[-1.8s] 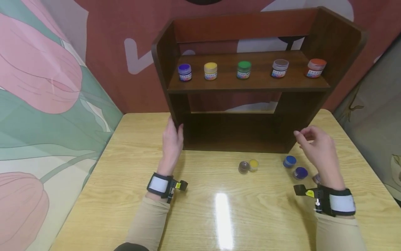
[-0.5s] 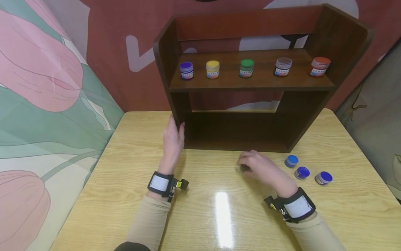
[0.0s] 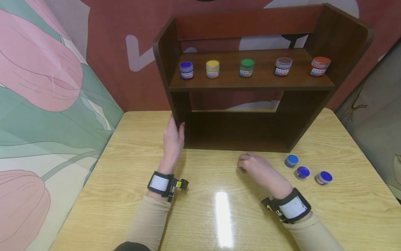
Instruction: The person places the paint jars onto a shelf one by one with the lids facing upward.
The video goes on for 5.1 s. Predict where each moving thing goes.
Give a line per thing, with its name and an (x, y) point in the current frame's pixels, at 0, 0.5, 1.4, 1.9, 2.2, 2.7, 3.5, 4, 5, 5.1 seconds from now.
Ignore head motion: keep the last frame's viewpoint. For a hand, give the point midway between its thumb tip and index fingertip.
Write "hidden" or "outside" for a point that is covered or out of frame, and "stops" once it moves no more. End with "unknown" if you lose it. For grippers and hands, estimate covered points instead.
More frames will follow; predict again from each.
small paint jar with dark brown lid: (242, 168) (242, 160) (241, 158) (240, 161) (239, 162) (239, 165) stops
right hand: (247, 169) (241, 161) (240, 161) (238, 163) (239, 164) (238, 167) (238, 166) (236, 162) (238, 166) (238, 166)

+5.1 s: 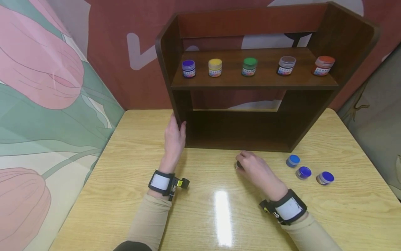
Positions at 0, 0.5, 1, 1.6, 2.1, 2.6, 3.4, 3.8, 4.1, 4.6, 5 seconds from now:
small paint jar with dark brown lid: (239, 165) (238, 163) (242, 158) (247, 154) (253, 148) (259, 143) (267, 137) (269, 134) (271, 131) (274, 131) hidden
right hand: (239, 165) (236, 163) (240, 158) (246, 153) (254, 148) (262, 143) (270, 136) (273, 133) (276, 131) stops

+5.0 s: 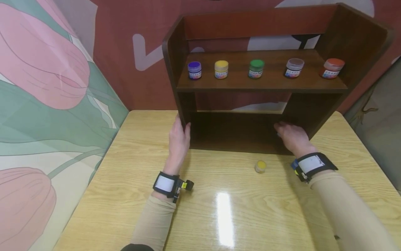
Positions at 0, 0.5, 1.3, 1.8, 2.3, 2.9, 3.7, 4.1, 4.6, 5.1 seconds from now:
right hand: (281, 132) (284, 132) (284, 132) (285, 133) (284, 133) (284, 131) (267, 131) (264, 139) (260, 154) (258, 163)

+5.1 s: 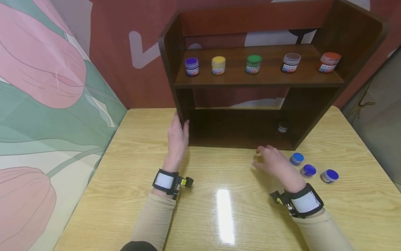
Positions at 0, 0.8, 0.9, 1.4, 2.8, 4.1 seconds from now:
small ochre-yellow paint jar: (259, 160) (259, 159) (259, 159) (259, 158) (260, 157) (260, 148)
right hand: (257, 158) (259, 159) (258, 159) (258, 158) (258, 159) (259, 147)

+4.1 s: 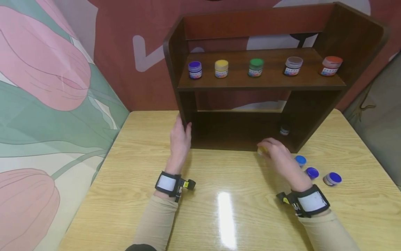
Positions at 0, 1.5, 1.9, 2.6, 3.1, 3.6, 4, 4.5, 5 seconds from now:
small ochre-yellow paint jar: (263, 150) (267, 130) stops
right hand: (261, 149) (268, 129) (265, 128) stops

